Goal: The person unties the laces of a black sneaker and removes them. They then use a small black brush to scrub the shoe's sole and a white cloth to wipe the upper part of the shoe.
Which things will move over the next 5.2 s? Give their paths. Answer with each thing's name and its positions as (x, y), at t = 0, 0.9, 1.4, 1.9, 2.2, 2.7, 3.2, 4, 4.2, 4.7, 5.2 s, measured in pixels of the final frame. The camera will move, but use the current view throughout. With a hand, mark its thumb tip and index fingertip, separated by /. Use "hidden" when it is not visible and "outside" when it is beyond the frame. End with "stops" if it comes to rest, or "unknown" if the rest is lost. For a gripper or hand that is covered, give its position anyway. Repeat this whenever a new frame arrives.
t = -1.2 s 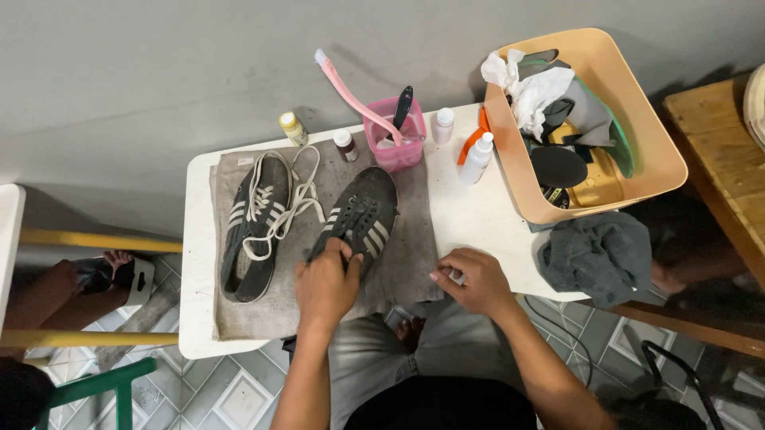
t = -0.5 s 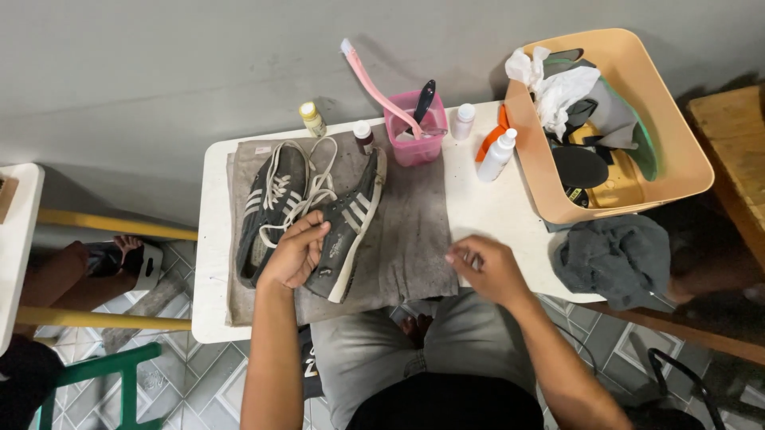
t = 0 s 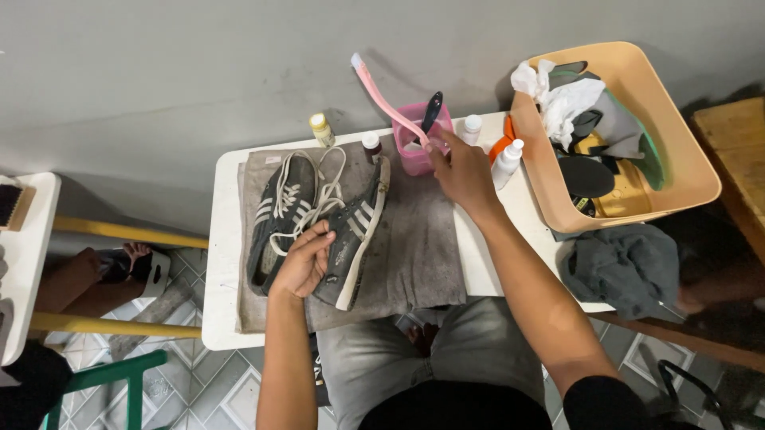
black striped sneaker without laces: (353, 234) (363, 240) (367, 246) (369, 244) (370, 244) (370, 244) stops
clear-handled toothbrush: hidden (468, 170) (440, 191) (428, 214) (429, 210) (426, 226) (429, 214) (426, 218) (450, 172) (441, 132) hidden
left hand: (327, 237)/(328, 235) (341, 255)/(342, 234) (351, 265)/(358, 231) (348, 265)/(356, 233) (348, 266)/(355, 235) (349, 263)/(356, 233) (348, 264)/(355, 233) (347, 264)/(355, 231) (344, 266)/(352, 235) (344, 265)/(352, 235) (350, 264)/(359, 231)
right hand: (430, 151)/(438, 129) (470, 183)/(462, 168) (463, 215)/(453, 197) (446, 220)/(439, 211) (445, 225)/(438, 216) (444, 227)/(437, 218) (442, 226)/(436, 218) (444, 225)/(439, 217) (463, 192)/(464, 182) (458, 156)/(476, 136) (488, 167)/(532, 133)

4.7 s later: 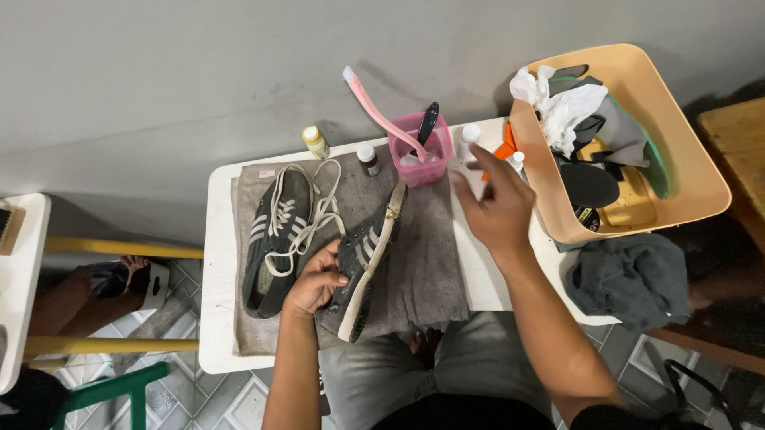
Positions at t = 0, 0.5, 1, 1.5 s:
white spray bottle: (512, 168) (507, 179) (495, 235) (550, 272)
right hand: (458, 171)/(476, 151) (489, 179)/(534, 143) (492, 238)/(518, 189) (445, 295)/(453, 246)

